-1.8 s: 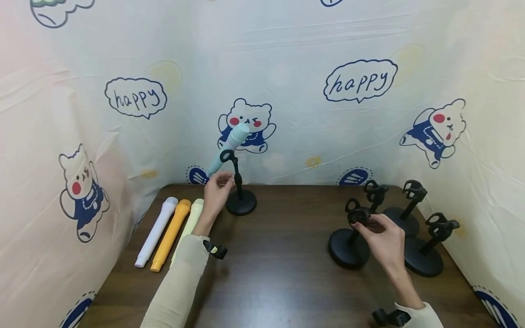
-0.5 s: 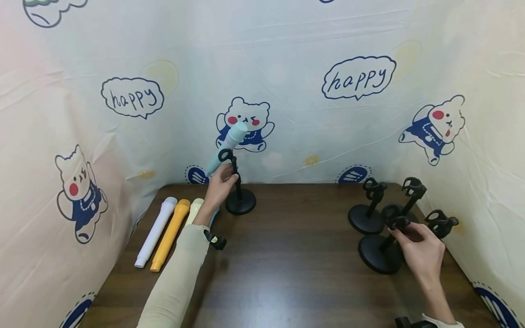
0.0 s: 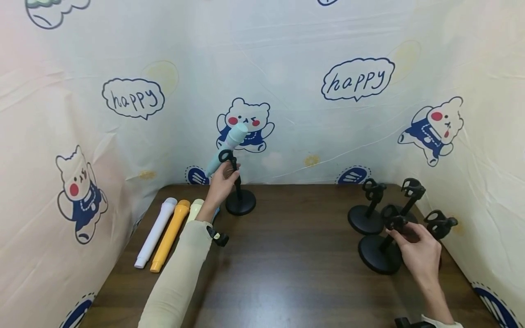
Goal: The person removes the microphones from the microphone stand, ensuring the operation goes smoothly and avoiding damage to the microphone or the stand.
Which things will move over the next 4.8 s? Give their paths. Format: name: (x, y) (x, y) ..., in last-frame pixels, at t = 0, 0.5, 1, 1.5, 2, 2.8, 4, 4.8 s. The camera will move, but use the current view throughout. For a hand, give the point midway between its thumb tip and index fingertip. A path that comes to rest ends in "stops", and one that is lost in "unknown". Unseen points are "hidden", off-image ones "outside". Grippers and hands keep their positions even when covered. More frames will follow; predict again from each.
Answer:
light teal toy microphone: (227, 149) (227, 149) (227, 149) (230, 153) (240, 157) (270, 165) (300, 175) (301, 174)
black microphone stand: (239, 187) (238, 187) (238, 186) (241, 191) (249, 196) (275, 208) (300, 216) (299, 217)
left hand: (229, 166) (231, 166) (231, 166) (234, 169) (244, 173) (274, 185) (298, 194) (282, 190)
right hand: (388, 228) (387, 229) (391, 229) (378, 236) (337, 237) (304, 212) (292, 207) (291, 209)

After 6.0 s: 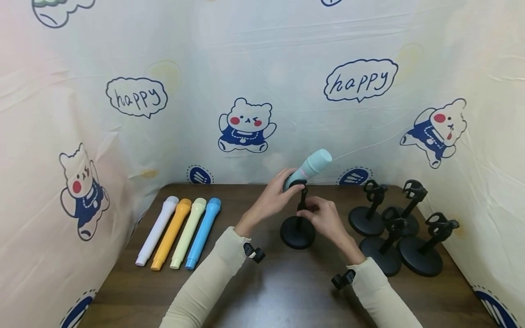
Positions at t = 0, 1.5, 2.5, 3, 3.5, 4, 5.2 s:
light teal toy microphone: (302, 174) (292, 176) (287, 180) stops
left hand: (295, 178) (287, 180) (283, 184) (282, 177) (282, 169) (283, 169) (282, 165)

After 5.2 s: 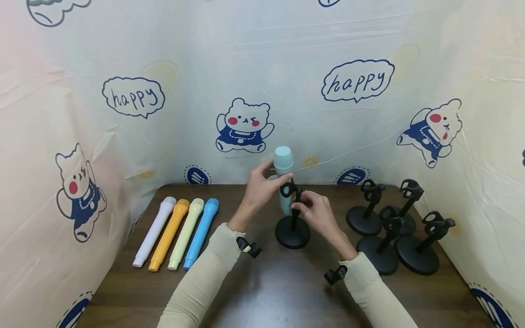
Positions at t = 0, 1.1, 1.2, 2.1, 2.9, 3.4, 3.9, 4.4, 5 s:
light teal toy microphone: (285, 178) (284, 167) (284, 165) (275, 144) (261, 145) (245, 153) (237, 164) (230, 178) (228, 197)
left hand: (280, 165) (280, 154) (279, 152) (269, 131) (253, 127) (243, 133) (235, 143) (229, 156) (226, 177)

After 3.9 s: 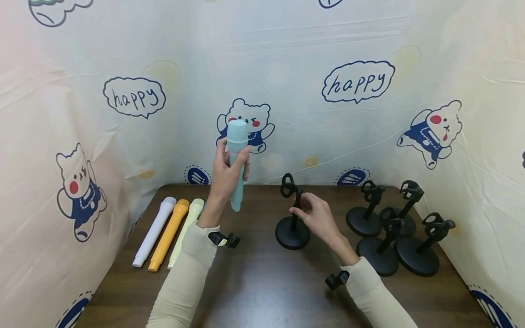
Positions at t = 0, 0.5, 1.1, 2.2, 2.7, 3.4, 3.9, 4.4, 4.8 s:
light teal toy microphone: (237, 164) (231, 178) (228, 197) (219, 225) (219, 231) stops
left hand: (236, 143) (229, 157) (227, 177) (216, 208) (216, 216) (217, 219) (222, 208) (264, 187) (282, 181)

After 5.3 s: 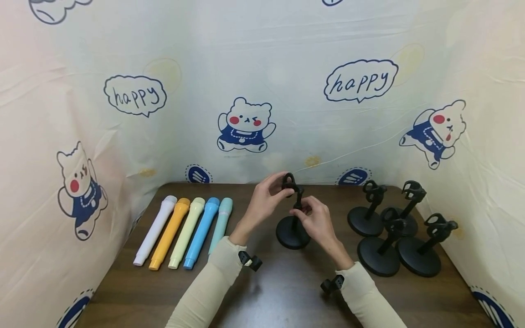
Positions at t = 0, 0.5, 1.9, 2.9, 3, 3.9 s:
left hand: (284, 182) (284, 182) (284, 184) (284, 189) (284, 192) (283, 194)

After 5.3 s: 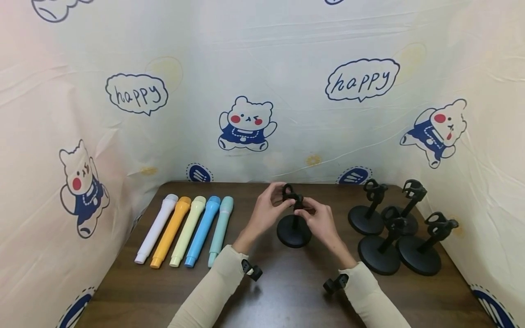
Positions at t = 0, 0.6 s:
black microphone stand: (294, 218) (310, 219)
right hand: (288, 205) (303, 208)

